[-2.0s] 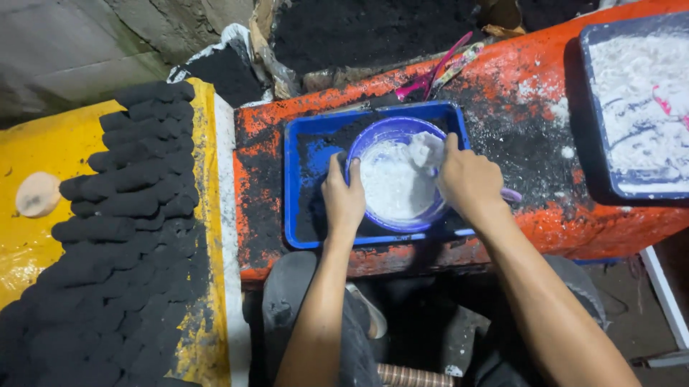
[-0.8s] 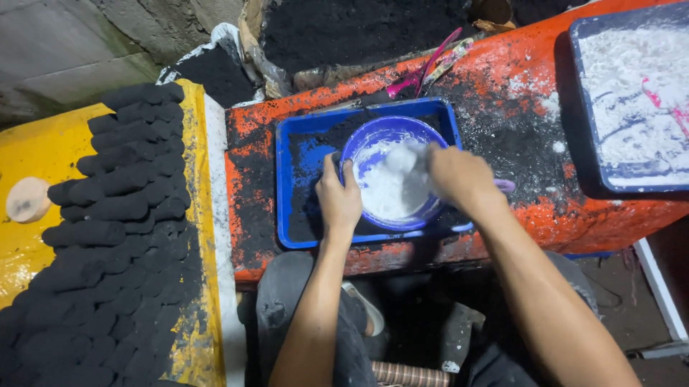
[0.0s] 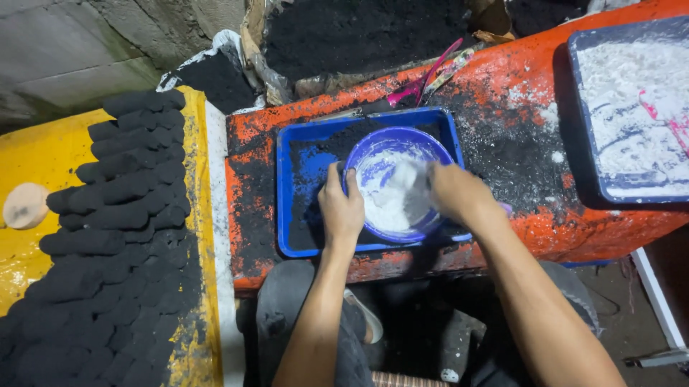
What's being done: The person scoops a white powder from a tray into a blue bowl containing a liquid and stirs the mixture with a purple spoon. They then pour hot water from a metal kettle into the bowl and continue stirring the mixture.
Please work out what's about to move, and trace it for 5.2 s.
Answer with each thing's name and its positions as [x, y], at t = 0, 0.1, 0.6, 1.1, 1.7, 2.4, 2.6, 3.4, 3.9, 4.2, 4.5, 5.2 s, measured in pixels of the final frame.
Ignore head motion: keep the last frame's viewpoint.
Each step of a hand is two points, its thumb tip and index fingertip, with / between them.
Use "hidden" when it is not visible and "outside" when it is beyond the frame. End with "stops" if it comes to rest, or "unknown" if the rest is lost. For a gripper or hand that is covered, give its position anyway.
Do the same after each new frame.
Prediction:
purple plastic spoon: [444, 189] [449, 175] [418, 204] [439, 163] [463, 208] [437, 201] [448, 176] [456, 172] [463, 163] [444, 181] [420, 187] [444, 177]
right hand: [431, 188]/[430, 179] [430, 173]/[430, 164] [398, 205]/[400, 198] [428, 158]/[419, 150] [433, 220]/[435, 220] [401, 204]/[401, 199] [424, 187]/[424, 173] [430, 176]/[432, 161] [442, 168]/[445, 150] [426, 167]/[425, 157] [397, 182]/[390, 175] [426, 171]/[420, 164]

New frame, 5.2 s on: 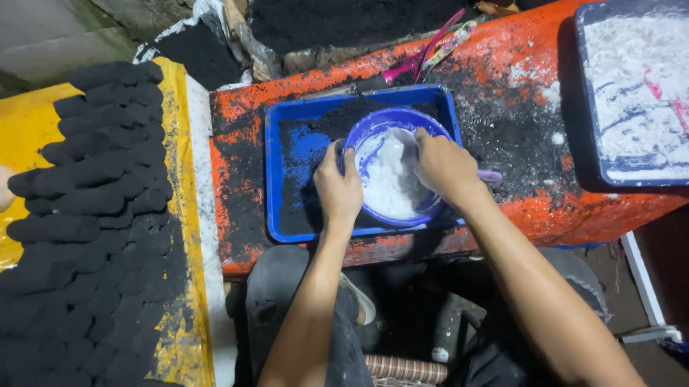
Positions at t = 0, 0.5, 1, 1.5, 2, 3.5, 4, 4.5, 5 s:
purple plastic spoon: [441, 160] [446, 183] [472, 181] [456, 198] [423, 177] [467, 154] [460, 156] [473, 151] [433, 162]
right hand: [423, 154]/[416, 147] [422, 168]/[418, 176] [442, 185]/[443, 188] [424, 205]/[419, 202] [400, 178]/[398, 172] [443, 152]/[450, 148] [431, 156]/[430, 142] [421, 155]/[445, 154] [404, 152]/[397, 143]

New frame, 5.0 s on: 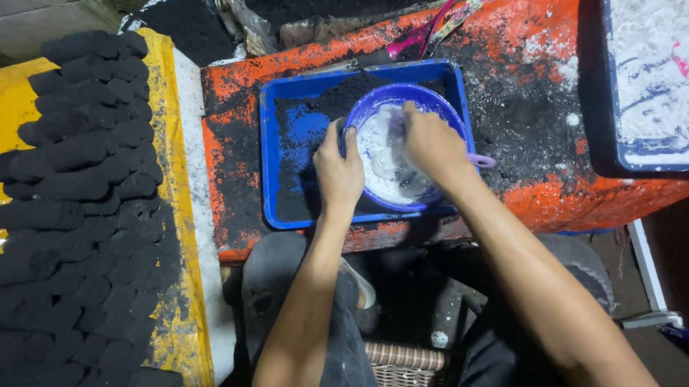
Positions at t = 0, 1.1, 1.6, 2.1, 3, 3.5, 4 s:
round blue-purple bowl: [405, 146] [412, 156] [417, 157] [416, 163] [414, 169] [409, 168] [407, 167]
purple plastic spoon: [439, 147] [437, 143] [422, 129] stops
metal kettle: hidden hidden outside [570, 370] hidden hidden outside
left hand: [350, 132]/[348, 122] [360, 133]/[361, 124] [365, 143]/[357, 133] [364, 164]/[343, 145] [359, 163]/[354, 150] [356, 157]/[355, 147] [353, 157]/[352, 148]
right hand: [410, 136]/[401, 126] [412, 153]/[403, 138] [623, 206]/[621, 220] outside/[614, 376] unknown

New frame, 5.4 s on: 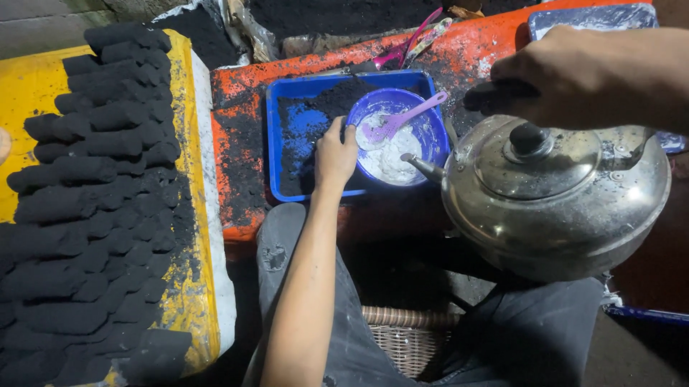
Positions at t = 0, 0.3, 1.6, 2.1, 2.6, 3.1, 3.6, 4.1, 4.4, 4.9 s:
round blue-purple bowl: [396, 138] [395, 137] [398, 135] [395, 133] [392, 109] [393, 116] [390, 115] [385, 117] [373, 127] [384, 131]
purple plastic spoon: [404, 117] [404, 117] [404, 117] [404, 117] [404, 117] [404, 117] [404, 117] [404, 117] [404, 117] [388, 125]
metal kettle: [554, 191] [548, 180] hidden hidden [566, 342] [553, 353] [543, 344] [578, 330] hidden hidden
left hand: [350, 126]/[351, 120] [350, 126]/[352, 119] [349, 133]/[349, 123] [344, 129]/[345, 122] [337, 122]/[338, 114] [338, 119]/[337, 109] [337, 119]/[335, 110] [337, 113]/[334, 103] [329, 111]/[324, 108] [334, 115]/[333, 113]
right hand: [491, 109]/[504, 102] [493, 94]/[502, 95] unknown

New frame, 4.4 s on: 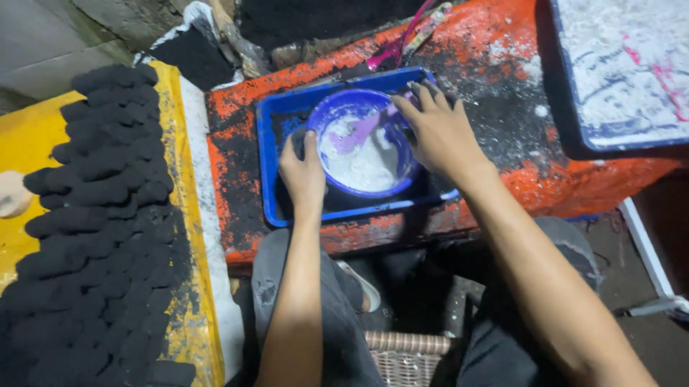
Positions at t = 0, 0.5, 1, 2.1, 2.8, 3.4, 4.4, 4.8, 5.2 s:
round blue-purple bowl: [363, 143] [375, 147] [378, 125] [398, 136] [391, 136] [390, 138] [396, 142] [396, 142] [390, 141]
purple plastic spoon: [370, 123] [385, 134] [411, 138] [435, 177] [459, 133] [438, 144] [447, 155] [465, 122] [438, 134]
left hand: [312, 132]/[309, 128] [318, 136]/[319, 132] [340, 151]/[312, 140] [350, 142]/[332, 127] [344, 137]/[328, 134] [344, 133]/[335, 132] [349, 133]/[340, 129] [347, 130]/[339, 127] [344, 130]/[333, 126]
right hand: [410, 137]/[395, 100] [416, 137]/[411, 107] [420, 154]/[411, 131] [441, 193]/[453, 191] [455, 139]/[450, 120] [434, 145]/[429, 137] [437, 162]/[437, 159] [449, 138]/[445, 116] [421, 136]/[416, 122]

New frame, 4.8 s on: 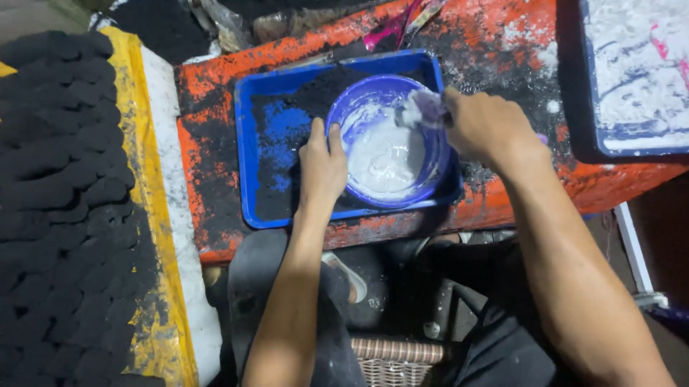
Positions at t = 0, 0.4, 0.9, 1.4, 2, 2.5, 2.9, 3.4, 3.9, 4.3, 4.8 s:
purple plastic spoon: [468, 121] [436, 132] [447, 145] [407, 126] [402, 133] [423, 120] [459, 132] [465, 148] [464, 149] [454, 154] [449, 153]
left hand: [333, 127]/[323, 120] [329, 127]/[317, 119] [329, 129]/[318, 120] [336, 132]/[323, 122] [325, 124]/[319, 120] [334, 127]/[330, 127] [329, 133]/[325, 137] [332, 130]/[329, 137] [334, 124]/[330, 127] stops
right hand: [449, 139]/[445, 111] [417, 133]/[412, 116] [425, 137]/[421, 122] [392, 115]/[380, 105] [378, 143]/[373, 144] [409, 117]/[392, 95] [428, 127]/[423, 124] [428, 155]/[426, 147] [427, 159]/[424, 152] [419, 163]/[419, 154] [416, 157]/[416, 147]

